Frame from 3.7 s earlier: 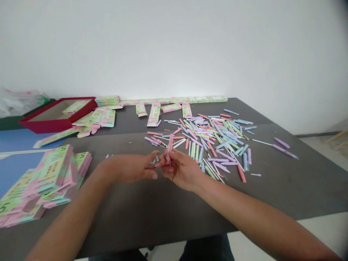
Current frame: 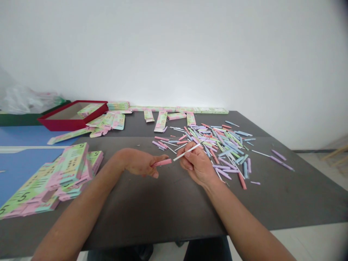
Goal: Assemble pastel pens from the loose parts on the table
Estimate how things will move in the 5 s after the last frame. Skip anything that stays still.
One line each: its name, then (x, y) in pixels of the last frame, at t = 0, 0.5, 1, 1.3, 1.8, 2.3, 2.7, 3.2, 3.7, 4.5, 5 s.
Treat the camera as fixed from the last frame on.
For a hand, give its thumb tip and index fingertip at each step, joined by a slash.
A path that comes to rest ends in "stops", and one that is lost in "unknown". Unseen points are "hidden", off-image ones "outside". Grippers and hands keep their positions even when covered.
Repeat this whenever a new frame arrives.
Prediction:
white ink refill: (186, 152) (177, 160) (174, 159) (174, 159) (175, 159) (175, 160) (175, 161) (175, 162) stops
right hand: (185, 153)/(188, 153) (180, 165)/(178, 153) (182, 156)/(182, 159) (188, 165)/(189, 154) (200, 174)/(200, 173) (194, 172)/(194, 171) (197, 156)/(200, 159) (195, 157)/(196, 162) (192, 159)/(193, 163) (186, 165)/(186, 163) (193, 163)/(192, 163)

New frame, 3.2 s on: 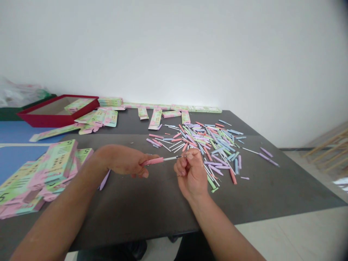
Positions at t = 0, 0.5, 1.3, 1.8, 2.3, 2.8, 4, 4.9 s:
left hand: (146, 177)/(161, 158) (147, 177)/(160, 158) (147, 178)/(160, 160) (146, 179)/(160, 159) (145, 179)/(159, 158) (144, 178)/(157, 158) (144, 178)/(157, 163) (144, 179)/(156, 166)
right hand: (188, 153)/(189, 158) (185, 155)/(186, 160) (179, 161)/(180, 159) (187, 159)/(185, 159) (188, 162)/(185, 162) (209, 149)/(206, 144) (190, 159)/(188, 157) (187, 143)/(189, 146)

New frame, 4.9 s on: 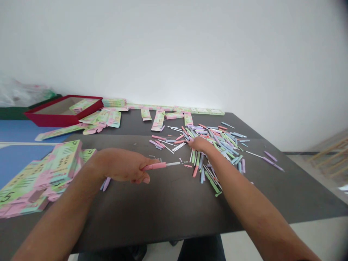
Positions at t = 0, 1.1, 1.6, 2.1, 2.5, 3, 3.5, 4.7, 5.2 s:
white ink refill: (172, 164) (169, 157) (171, 160) hidden hidden hidden hidden hidden hidden
pink pen lower barrel: hidden (195, 150) (190, 153) (181, 161) (181, 162) (181, 165) (180, 165) (181, 168) (181, 168)
small metal spring: (183, 162) (179, 155) hidden hidden hidden hidden hidden hidden hidden
left hand: (148, 181)/(160, 168) (150, 176)/(159, 162) (150, 178)/(159, 169) (152, 180)/(159, 174) (153, 182)/(160, 175) (151, 182)/(156, 176) (153, 183)/(157, 176) (150, 184)/(160, 175) (150, 184)/(161, 174)
right hand: (190, 145)/(192, 148) (195, 152)/(194, 150) (190, 156)/(190, 153) (180, 163)/(177, 160) (181, 165)/(178, 160) (178, 167)/(178, 166) (180, 169)/(178, 163) (178, 173)/(178, 167) (179, 172)/(179, 169)

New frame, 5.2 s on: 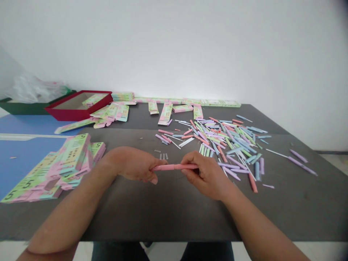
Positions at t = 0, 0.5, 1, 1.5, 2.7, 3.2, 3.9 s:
left hand: (153, 182)/(165, 170) (153, 183)/(164, 172) (154, 183)/(164, 173) (154, 184)/(165, 173) (155, 184)/(165, 174) (155, 185)/(165, 174) (156, 186)/(162, 177)

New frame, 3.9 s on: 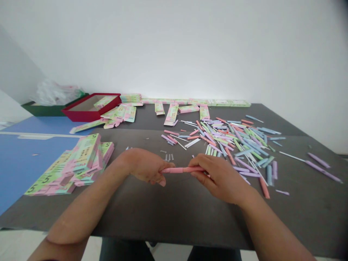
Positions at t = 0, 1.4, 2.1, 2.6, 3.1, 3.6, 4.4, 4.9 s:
pink pen upper barrel: (173, 170) (169, 165) (167, 163) (167, 164) (168, 166) (173, 173) (174, 175) (174, 177)
white ink refill: hidden (185, 164) (186, 162) (195, 148) (191, 145) (179, 162) (187, 169) (186, 170)
pink pen lower barrel: (194, 169) (204, 163) (208, 161) (204, 160) (196, 159) (190, 164) (200, 151) (208, 141)
left hand: (162, 186)/(167, 177) (159, 180)/(171, 168) (158, 179)/(168, 166) (156, 180)/(165, 171) (158, 181)/(166, 173) (158, 186)/(170, 173) (160, 190)/(172, 176) (160, 189)/(172, 175)
right hand: (192, 174)/(190, 172) (205, 168)/(197, 163) (210, 164)/(198, 158) (201, 155)/(193, 156) (194, 152)/(191, 157) (185, 164)/(184, 167) (201, 167)/(193, 158) (207, 152)/(201, 139)

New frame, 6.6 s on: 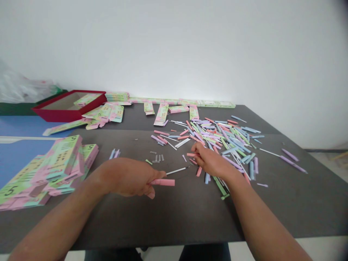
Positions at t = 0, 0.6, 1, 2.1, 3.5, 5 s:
pink pen upper barrel: (164, 183) (166, 185) (165, 185) (156, 165) (158, 171) (147, 157)
white ink refill: (176, 171) (176, 171) (176, 171) (187, 160) (177, 171) (157, 150)
pink pen lower barrel: (193, 155) (189, 152) (193, 163) (193, 163) (193, 163) hidden
left hand: (150, 197)/(164, 178) (151, 198)/(166, 182) (151, 198)/(165, 181) (146, 183)/(161, 167) (144, 188)/(162, 171) (155, 174)/(154, 171)
right hand: (196, 157)/(190, 153) (190, 152)/(188, 154) (197, 146)/(193, 144) (203, 165)/(196, 166) (204, 176)/(199, 148) (145, 159)/(143, 155)

